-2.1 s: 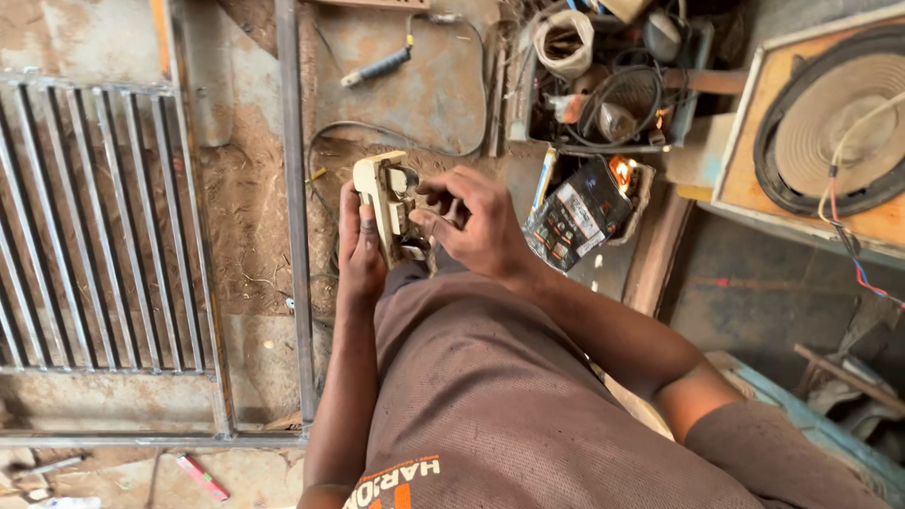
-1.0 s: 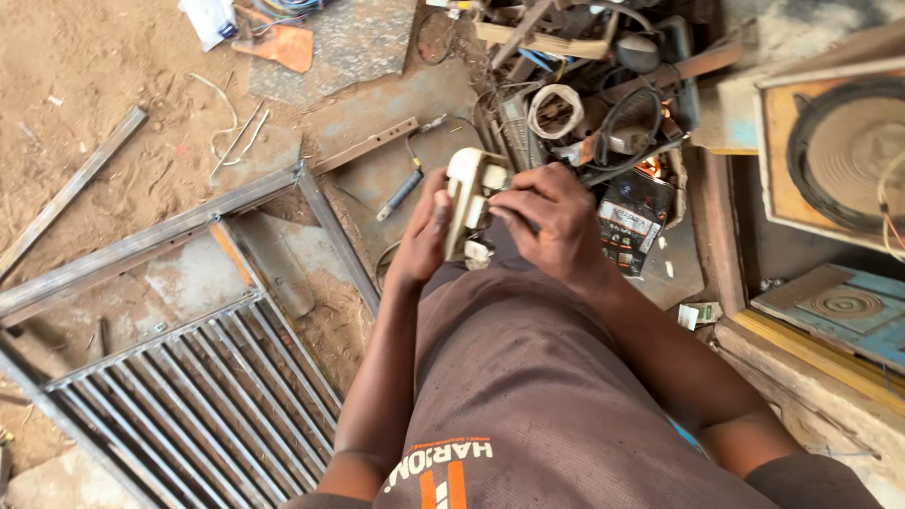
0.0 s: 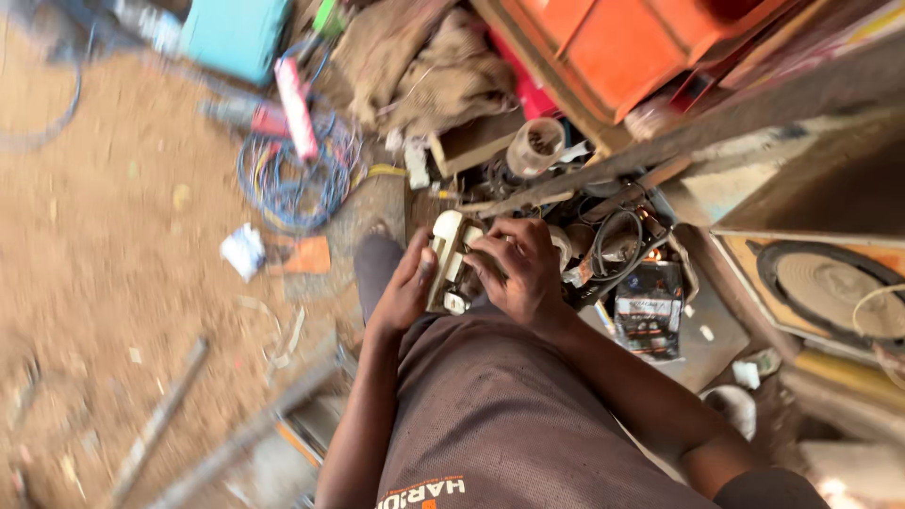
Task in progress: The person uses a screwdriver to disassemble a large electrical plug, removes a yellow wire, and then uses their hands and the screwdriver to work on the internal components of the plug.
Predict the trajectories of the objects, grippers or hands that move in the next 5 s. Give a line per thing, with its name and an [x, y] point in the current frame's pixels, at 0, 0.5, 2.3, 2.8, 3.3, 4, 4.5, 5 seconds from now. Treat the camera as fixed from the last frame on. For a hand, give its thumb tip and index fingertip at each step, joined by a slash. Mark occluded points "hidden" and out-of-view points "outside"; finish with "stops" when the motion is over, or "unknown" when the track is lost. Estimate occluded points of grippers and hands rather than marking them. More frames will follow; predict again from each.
large cream electrical plug: [452, 260] [403, 183] [429, 135] [461, 238] [427, 492] outside outside outside
green screwdriver: hidden hidden hidden [432, 371] outside outside outside outside
left hand: [431, 252]/[442, 232] [397, 180]/[409, 157] [412, 118]/[444, 112] [446, 226]/[490, 252] [418, 492]/[468, 502] outside outside outside
right hand: [464, 258]/[475, 240] [415, 169]/[442, 140] unknown

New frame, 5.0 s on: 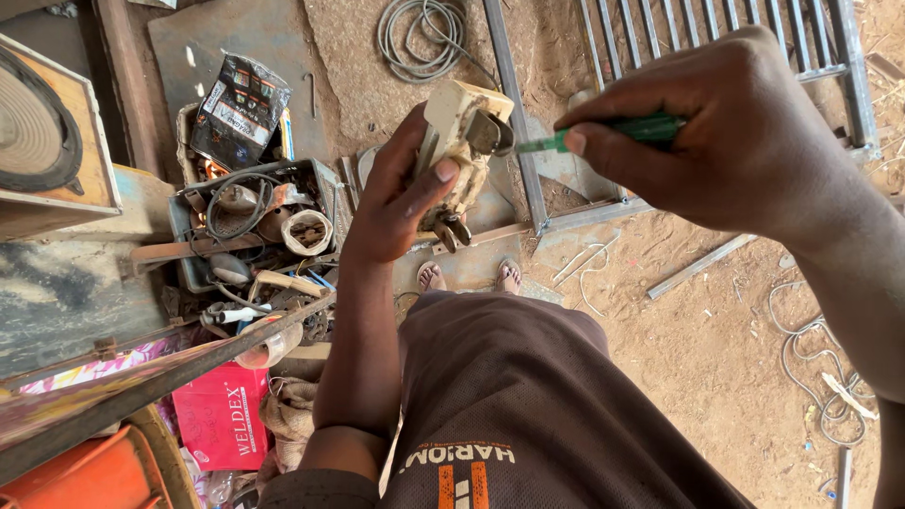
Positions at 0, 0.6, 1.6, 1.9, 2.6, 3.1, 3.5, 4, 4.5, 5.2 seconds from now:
large cream electrical plug: [461, 156] [465, 173] [481, 185] [487, 188] [488, 178] [496, 169] [506, 169] [524, 162] [537, 166] [554, 154]
green screwdriver: [594, 136] [596, 155] [607, 172] [598, 191] [600, 188] [589, 165] [627, 172] [651, 173] [668, 175] [687, 174]
left hand: [451, 164]/[463, 108] [461, 182]/[468, 127] [486, 203]/[490, 136] [497, 215]/[497, 133] [499, 201]/[503, 133] [498, 179]/[508, 150] [516, 191]/[517, 133] [533, 196]/[525, 108] [549, 196]/[544, 108] [566, 197]/[567, 98]
right hand: [588, 140]/[587, 130] [590, 156]/[589, 145] [607, 182]/[599, 162] [589, 205]/[602, 203] [600, 218]/[605, 200] [615, 178]/[606, 158] [602, 189]/[612, 181] [652, 202]/[653, 181] [662, 209]/[660, 192] [653, 222]/[654, 188]

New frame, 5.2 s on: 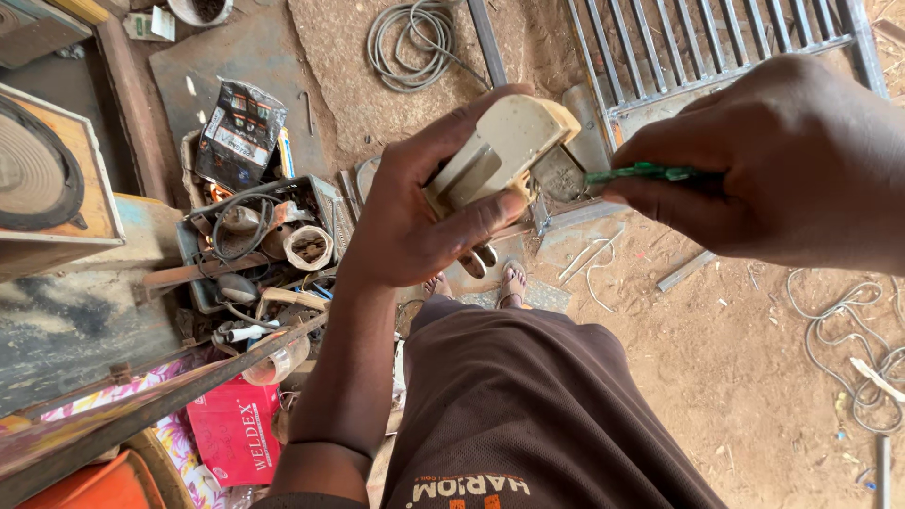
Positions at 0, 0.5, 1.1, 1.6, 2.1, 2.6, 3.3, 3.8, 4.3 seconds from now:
large cream electrical plug: [502, 163] [491, 169] [499, 175] [449, 128] [426, 122] [448, 131] [462, 125] [501, 99] [467, 74]
green screwdriver: [641, 173] [628, 182] [584, 174] [611, 214] [551, 263] [524, 241] [532, 253] [543, 243] [536, 207]
left hand: [517, 205]/[510, 106] [513, 208]/[504, 110] [504, 196]/[518, 144] [431, 138]/[444, 69] [401, 130]/[423, 91] [433, 142]/[449, 105] [464, 147]/[445, 75] [527, 140]/[461, 26] [491, 118]/[418, 22]
right hand: [609, 223]/[612, 188] [617, 222]/[631, 196] [640, 152]/[618, 138] [609, 226]/[598, 190] [545, 275]/[548, 240] [541, 252]/[527, 233] [568, 251]/[534, 239] [564, 252]/[537, 291] [546, 220]/[542, 227]

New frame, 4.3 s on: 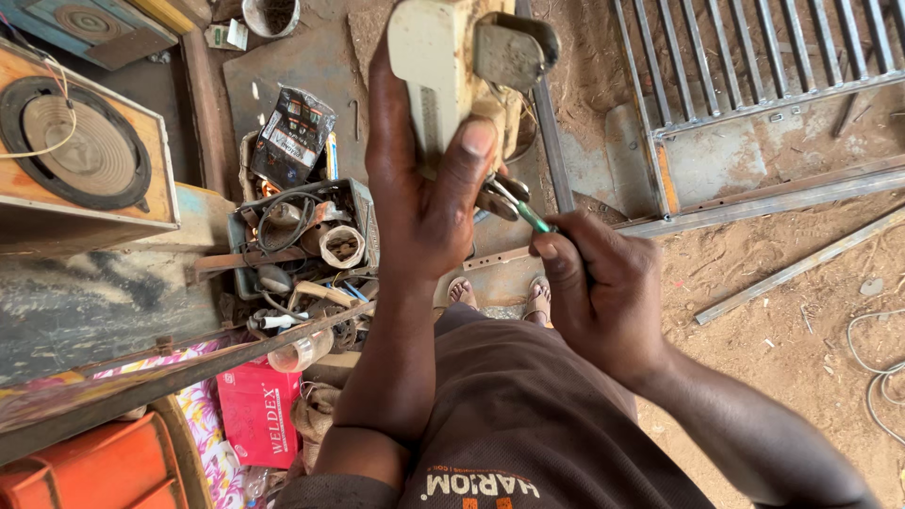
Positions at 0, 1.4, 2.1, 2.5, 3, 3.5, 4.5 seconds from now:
large cream electrical plug: [461, 88] [462, 110] [516, 158] [541, 175] [541, 170] [532, 171] [493, 171]
green screwdriver: [534, 219] [575, 218] [656, 200] [646, 208] [617, 240] [612, 247] [603, 244]
left hand: [478, 130]/[421, 38] [476, 129]/[426, 71] [498, 150]/[492, 116] [523, 168]/[526, 126] [558, 206]/[537, 130] [558, 207]/[530, 127] [519, 203]/[500, 141]
right hand: [541, 232]/[541, 239] [549, 222]/[561, 204] [600, 201]/[620, 191] [570, 209]/[577, 195] [589, 197]/[589, 194] [609, 210]/[591, 198] [555, 211]/[564, 214]

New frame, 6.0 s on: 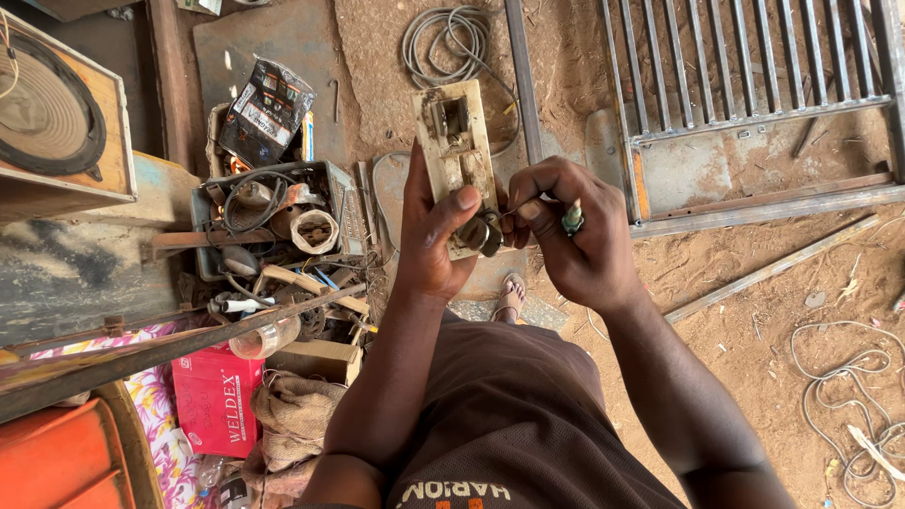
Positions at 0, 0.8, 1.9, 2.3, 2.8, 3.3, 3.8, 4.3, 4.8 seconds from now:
large cream electrical plug: [458, 167] [475, 169] [475, 182] [391, 185] [449, 213] [451, 218] [460, 222] [451, 226] [447, 230]
green screwdriver: [573, 218] [575, 225] [575, 224] [598, 224] [536, 212] [524, 204] [512, 230] [503, 227] [501, 244]
left hand: [472, 192]/[460, 122] [499, 198]/[467, 129] [493, 210]/[466, 134] [391, 204]/[396, 153] [453, 229]/[434, 189] [451, 229]/[439, 191] [458, 242]/[444, 223] [436, 247]/[419, 195] [452, 239]/[443, 207]
right hand: [526, 198]/[523, 201] [531, 189]/[538, 200] [528, 198]/[535, 201] [545, 209]/[543, 219] [494, 216]/[505, 215] [489, 217]/[490, 215] [467, 233]/[482, 233] [467, 232]/[481, 233] [463, 242]/[472, 236]

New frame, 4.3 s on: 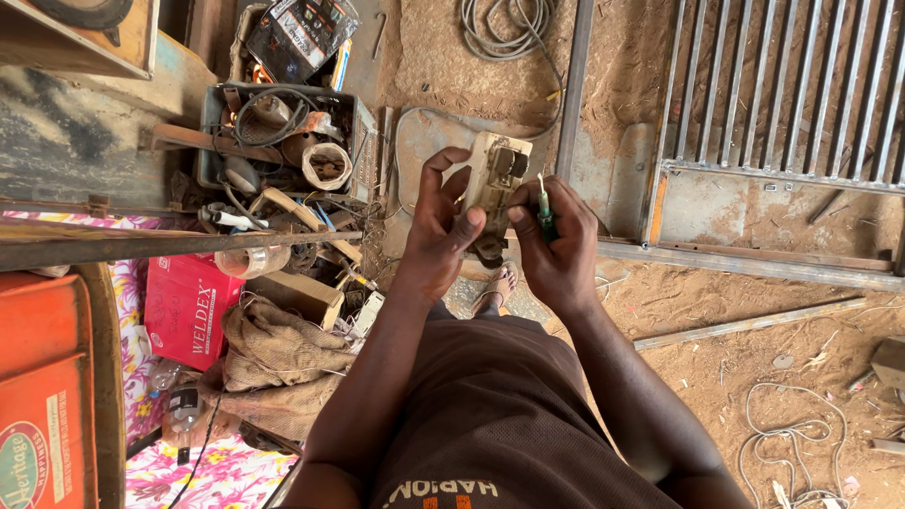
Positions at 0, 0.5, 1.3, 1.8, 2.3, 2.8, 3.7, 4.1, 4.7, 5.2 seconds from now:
large cream electrical plug: [492, 195] [481, 199] [471, 187] [470, 180] [478, 173] [481, 134] [496, 34] outside outside outside
green screwdriver: [544, 211] [539, 228] [581, 188] [589, 178] [596, 166] [596, 129] [640, 34] outside outside outside
left hand: [474, 212]/[465, 154] [485, 209]/[481, 174] [490, 215]/[476, 143] [494, 210]/[474, 129] [503, 208]/[486, 121] [502, 170]/[492, 87] [513, 98]/outside [504, 48]/outside [493, 87]/outside [478, 63]/outside
right hand: [507, 205]/[519, 210] [501, 215]/[512, 211] [575, 188]/[569, 181] [576, 189]/[578, 178] [581, 171]/[578, 163] [585, 139]/[580, 130] [630, 59]/[618, 51] outside/[640, 66] [655, 23]/[651, 12] outside

